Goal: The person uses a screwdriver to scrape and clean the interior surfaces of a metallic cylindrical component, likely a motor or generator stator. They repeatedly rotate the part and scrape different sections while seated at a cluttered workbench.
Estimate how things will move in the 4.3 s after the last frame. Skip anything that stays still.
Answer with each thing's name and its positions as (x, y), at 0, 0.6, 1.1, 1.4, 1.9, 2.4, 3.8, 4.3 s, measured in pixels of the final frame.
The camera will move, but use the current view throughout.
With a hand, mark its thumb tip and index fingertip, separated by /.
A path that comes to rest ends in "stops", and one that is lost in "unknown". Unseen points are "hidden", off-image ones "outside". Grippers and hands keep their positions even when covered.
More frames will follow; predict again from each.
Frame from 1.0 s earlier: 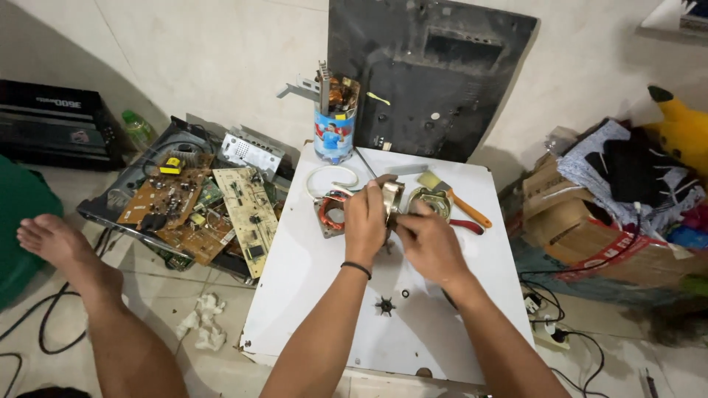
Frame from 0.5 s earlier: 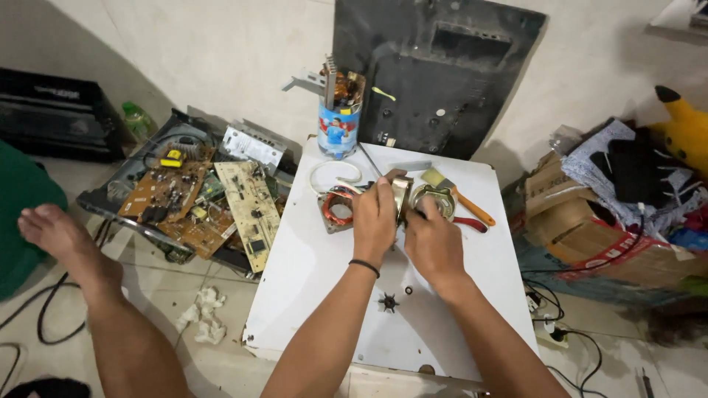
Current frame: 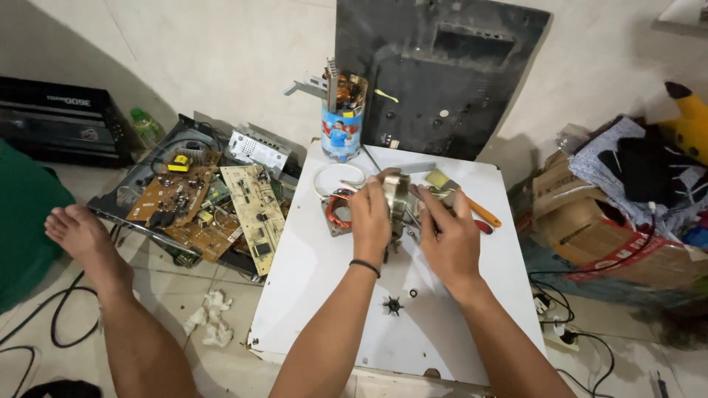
small flat gray-brown scraper: (418, 196) (412, 208) (403, 215) (438, 189) (436, 201) (419, 202) (396, 205) (399, 186)
left hand: (372, 176)/(397, 171) (375, 179)/(399, 188) (379, 179)/(408, 174) (358, 165)/(364, 170) (361, 187)/(356, 169) (356, 171)/(376, 192) (373, 173)/(389, 171) (368, 173)/(373, 173)
right hand: (422, 206)/(415, 190) (414, 215)/(406, 206) (410, 224)/(405, 224) (438, 194)/(434, 181) (430, 201)/(430, 187) (420, 204)/(419, 189) (413, 223)/(397, 206) (410, 208)/(402, 188)

